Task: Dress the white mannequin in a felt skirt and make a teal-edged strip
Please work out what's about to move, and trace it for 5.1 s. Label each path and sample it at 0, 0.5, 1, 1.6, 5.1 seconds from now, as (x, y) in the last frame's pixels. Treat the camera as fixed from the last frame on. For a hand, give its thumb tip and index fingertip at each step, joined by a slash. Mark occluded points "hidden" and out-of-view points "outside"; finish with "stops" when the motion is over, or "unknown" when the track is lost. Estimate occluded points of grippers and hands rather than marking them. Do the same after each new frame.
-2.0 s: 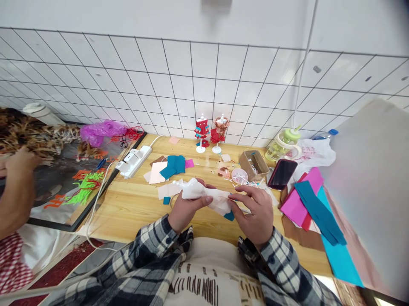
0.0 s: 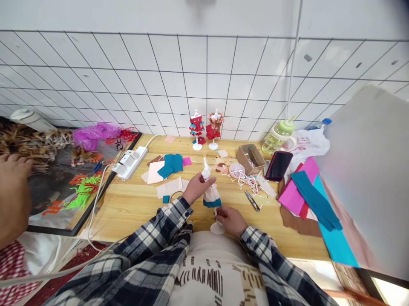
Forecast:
white mannequin with teal-edged skirt: (212, 196) (214, 196) (213, 187) (216, 193) (224, 190)
left hand: (216, 178)/(211, 180) (216, 188)/(211, 179) (210, 178)/(204, 177) (211, 186)/(211, 175) (216, 231)/(217, 208)
right hand: (216, 217)/(213, 214) (215, 216)/(212, 216) (219, 210)/(215, 211) (226, 215)/(220, 218) unknown

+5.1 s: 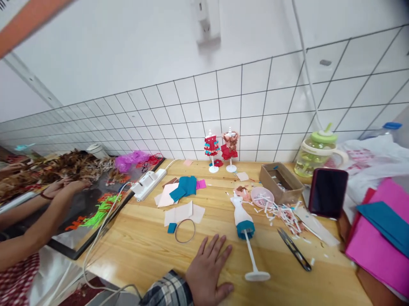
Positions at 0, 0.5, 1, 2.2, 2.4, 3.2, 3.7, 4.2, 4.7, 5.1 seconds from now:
white mannequin with teal-edged skirt: (243, 222) (243, 222) (243, 222) (233, 218) stops
thin roll of tape: (185, 230) (185, 230) (185, 230) (180, 219) (183, 220) (172, 189) (205, 198) (223, 212) (223, 210) (225, 217)
white felt rectangle: (178, 213) (178, 213) (178, 204) (180, 201) (179, 206) (183, 190) stops
pale pink felt piece: (197, 213) (197, 213) (197, 213) (197, 213) (190, 205) (188, 196) (187, 193) stops
small teal felt square: (172, 228) hidden hidden hidden (171, 225) (180, 199) stops
left hand: (231, 295)/(232, 249) (183, 231)/(177, 222) (173, 211)/(172, 212) (181, 210)/(178, 211) (176, 215)/(174, 212) (173, 191)/(174, 187) (208, 212)/(214, 209) (228, 225)/(233, 222) (230, 222)/(231, 220) (233, 229)/(235, 224)

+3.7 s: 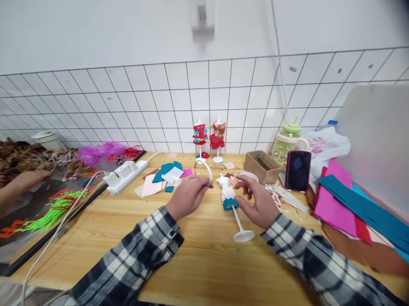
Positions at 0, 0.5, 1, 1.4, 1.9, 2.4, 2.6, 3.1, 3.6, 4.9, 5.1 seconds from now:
thin roll of tape: (203, 173) (219, 189) (218, 187) (221, 194) (217, 195) (219, 197) (193, 178) (197, 187) stops
left hand: (206, 187)/(210, 186) (224, 203)/(229, 199) (225, 200)/(226, 199) (229, 205)/(230, 202) (226, 206)/(225, 208) (220, 197)/(219, 202) (200, 183)/(202, 186) (225, 201)/(224, 201) (230, 209)/(229, 213) (229, 210)/(229, 211) (228, 209)/(227, 209)
right hand: (235, 199)/(234, 182) (232, 201)/(232, 194) (234, 198)/(233, 195) (234, 199)/(231, 192) (231, 202)/(231, 201) (231, 203)/(231, 207) (237, 199)/(237, 204) (234, 199)/(236, 204) (233, 202)/(234, 205) (235, 201)/(235, 202) (231, 204)/(230, 205)

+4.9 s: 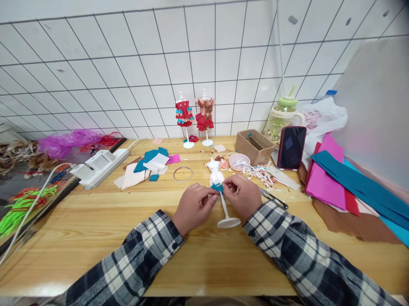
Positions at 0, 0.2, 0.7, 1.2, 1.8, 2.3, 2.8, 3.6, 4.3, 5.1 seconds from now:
short white tape strip: (219, 191) (216, 189) (211, 190) (212, 189) (207, 189) (213, 189) (211, 189) (208, 187) (213, 191) (212, 188)
left hand: (217, 196)/(217, 196) (216, 195)/(216, 195) (209, 192)/(211, 193) (210, 192)/(215, 190) (206, 191)/(211, 197) (215, 193)/(218, 194) (213, 191)/(215, 195) (209, 191)/(214, 194) (214, 195)/(214, 206) (211, 193)/(212, 204)
right hand: (224, 186)/(223, 187) (219, 190)/(219, 191) (216, 194)/(211, 191) (216, 193)/(211, 187) (214, 197)/(207, 191) (217, 191)/(214, 189) (216, 194)/(211, 189) (217, 194)/(209, 187) (215, 194)/(214, 193) (215, 196)/(212, 193)

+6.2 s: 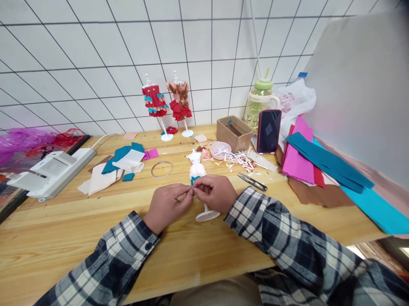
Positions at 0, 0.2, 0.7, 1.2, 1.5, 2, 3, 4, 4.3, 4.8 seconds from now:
white mannequin with teal-edged skirt: (197, 173) (197, 173) (197, 173) (197, 173) (197, 173) (197, 173) (180, 200) (184, 202) stops
short white tape strip: (192, 186) (193, 187) (196, 185) (224, 152) hidden hidden hidden hidden hidden hidden
left hand: (192, 192)/(195, 194) (191, 193)/(195, 194) (192, 191)/(198, 192) (193, 194)/(199, 196) (192, 194)/(198, 197) (193, 195)/(199, 197) (156, 208)/(150, 214) (192, 213)/(189, 188) (191, 223)/(190, 199) (187, 218)/(189, 197)
right hand: (196, 191)/(194, 192) (196, 192)/(194, 193) (199, 187)/(199, 187) (227, 157)/(228, 160) (216, 166)/(213, 162) (195, 190)/(194, 190) (208, 179)/(203, 156) (211, 191)/(204, 171) (211, 186)/(205, 185) (206, 201)/(198, 174)

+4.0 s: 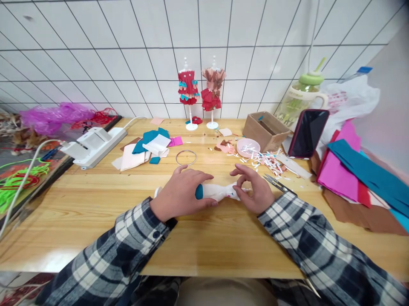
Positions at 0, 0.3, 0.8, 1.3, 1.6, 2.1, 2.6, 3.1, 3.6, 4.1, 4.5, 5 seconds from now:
white mannequin with teal-edged skirt: (210, 192) (212, 196) (211, 194) (217, 184) (215, 193) (213, 193) (213, 195) (214, 196) (214, 196) (218, 193) stops
left hand: (218, 204)/(215, 180) (215, 213)/(215, 190) (209, 208)/(213, 188) (214, 205)/(217, 182) (217, 204)/(221, 186) (217, 207)/(217, 185) (220, 200)/(216, 192) (215, 196)/(215, 193) (214, 195)/(211, 190) (209, 205)/(211, 187) (208, 204)/(208, 191) (209, 207)/(207, 198)
right hand: (237, 186)/(235, 165) (240, 181)/(234, 179) (230, 195)/(226, 167) (236, 175)/(236, 158) (234, 174)/(237, 160) (229, 179)/(229, 163) (228, 184)/(226, 168) (227, 187)/(224, 171) (229, 187)/(225, 180) (234, 188)/(235, 167) (232, 190)/(236, 165) (221, 196)/(217, 167)

